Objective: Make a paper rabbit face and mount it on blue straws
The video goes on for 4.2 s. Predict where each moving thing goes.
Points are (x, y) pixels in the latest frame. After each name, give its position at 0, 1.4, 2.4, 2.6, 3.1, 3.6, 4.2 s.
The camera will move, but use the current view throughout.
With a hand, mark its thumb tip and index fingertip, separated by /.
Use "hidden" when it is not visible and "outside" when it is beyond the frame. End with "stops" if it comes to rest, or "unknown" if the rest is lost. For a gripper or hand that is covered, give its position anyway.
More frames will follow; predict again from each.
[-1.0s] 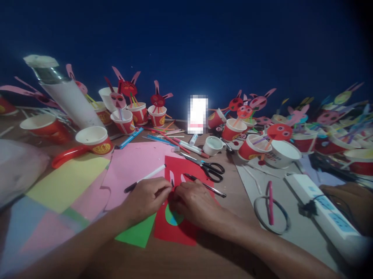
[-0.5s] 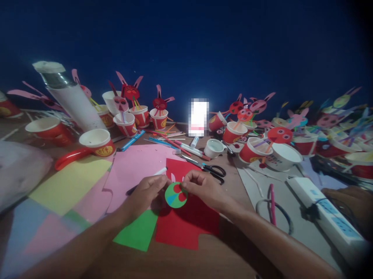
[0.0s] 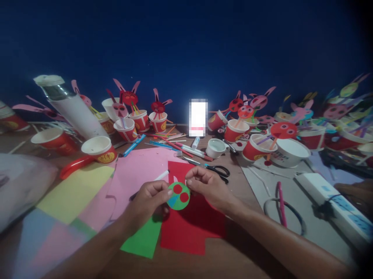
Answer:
green paper rabbit face: (178, 196) (174, 194) (177, 214) stops
left hand: (174, 191)/(166, 201) (171, 180)/(177, 185) (181, 208)/(184, 212) (184, 209)/(190, 205) (178, 208)/(185, 209) (182, 215)/(181, 223) (177, 201)/(164, 216)
right hand: (186, 181)/(188, 182) (184, 190)/(186, 192) (193, 172)/(194, 175) (196, 170)/(196, 172) (203, 160)/(203, 164) (216, 149)/(213, 149) (190, 140)/(197, 139)

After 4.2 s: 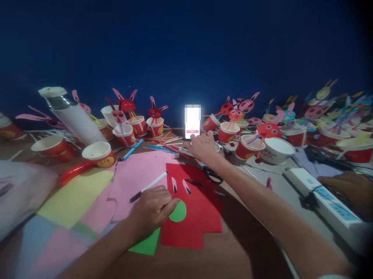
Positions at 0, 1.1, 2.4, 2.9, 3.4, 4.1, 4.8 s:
left hand: (175, 199)/(162, 214) (171, 182)/(168, 184) (171, 184)/(165, 191) (170, 184)/(167, 190) (172, 185)/(168, 190) (170, 185)/(168, 189) (173, 188)/(171, 186)
right hand: (185, 143)/(192, 141) (176, 191)/(176, 184) (181, 187)/(183, 191) (182, 181)/(185, 193) (185, 177)/(187, 199) (180, 190)/(187, 196) (184, 174)/(188, 197)

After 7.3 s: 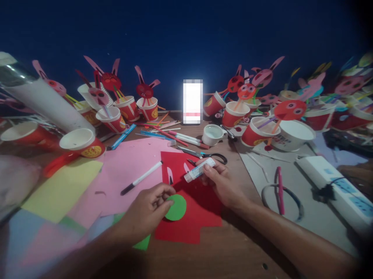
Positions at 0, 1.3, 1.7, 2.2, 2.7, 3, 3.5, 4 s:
green paper rabbit face: (175, 207) (177, 203) (176, 202) (177, 202) (176, 198) (174, 190) (176, 195) (178, 199)
white glue stick: (199, 170) (200, 176) (199, 178) (199, 177) (200, 177) (201, 175) stops
left hand: (171, 200)/(175, 198) (171, 203)/(173, 190) (172, 202)/(173, 194) (171, 192)/(173, 190) (167, 187)/(170, 193) (161, 190)/(165, 191) (166, 203)/(173, 208) (170, 191)/(171, 193)
right hand: (203, 165)/(199, 170) (202, 168)/(197, 176) (201, 171)/(196, 178) (200, 171)/(196, 178) (201, 169)/(198, 177) (202, 169)/(197, 176) (204, 166)/(200, 175) (205, 167)/(200, 174)

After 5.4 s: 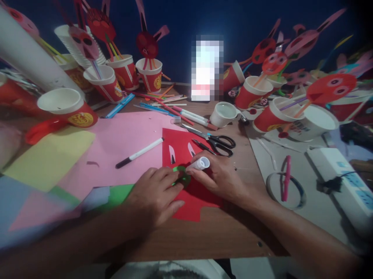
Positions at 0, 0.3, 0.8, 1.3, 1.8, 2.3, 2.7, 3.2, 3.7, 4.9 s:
white glue stick: (198, 165) (197, 165) (196, 166) (195, 171) (193, 179) (192, 185) (196, 177) (196, 168) (195, 165) (195, 177)
left hand: (181, 198)/(184, 186) (180, 195)/(184, 183) (174, 192)/(183, 185) (175, 192)/(180, 188) (175, 192)/(180, 190) (175, 194)/(181, 187) (174, 193)/(180, 189) stops
right hand: (189, 170)/(192, 169) (188, 169)/(192, 167) (188, 169)/(192, 169) (186, 175)/(193, 176) (182, 185)/(188, 183) (183, 188)/(186, 182) (187, 182)/(192, 178) (187, 173)/(191, 171) (187, 170)/(191, 168) (187, 182)/(190, 178)

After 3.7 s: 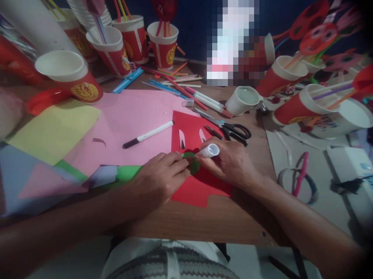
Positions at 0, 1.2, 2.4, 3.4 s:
white glue stick: (207, 152) (207, 164) (205, 163) (220, 143)
left hand: (182, 177)/(189, 173) (182, 176)/(186, 174) (182, 177)/(184, 177) (176, 165)/(190, 162)
right hand: (199, 156)/(202, 155) (197, 168)/(201, 164) (194, 169)/(199, 165) (226, 143)/(218, 140)

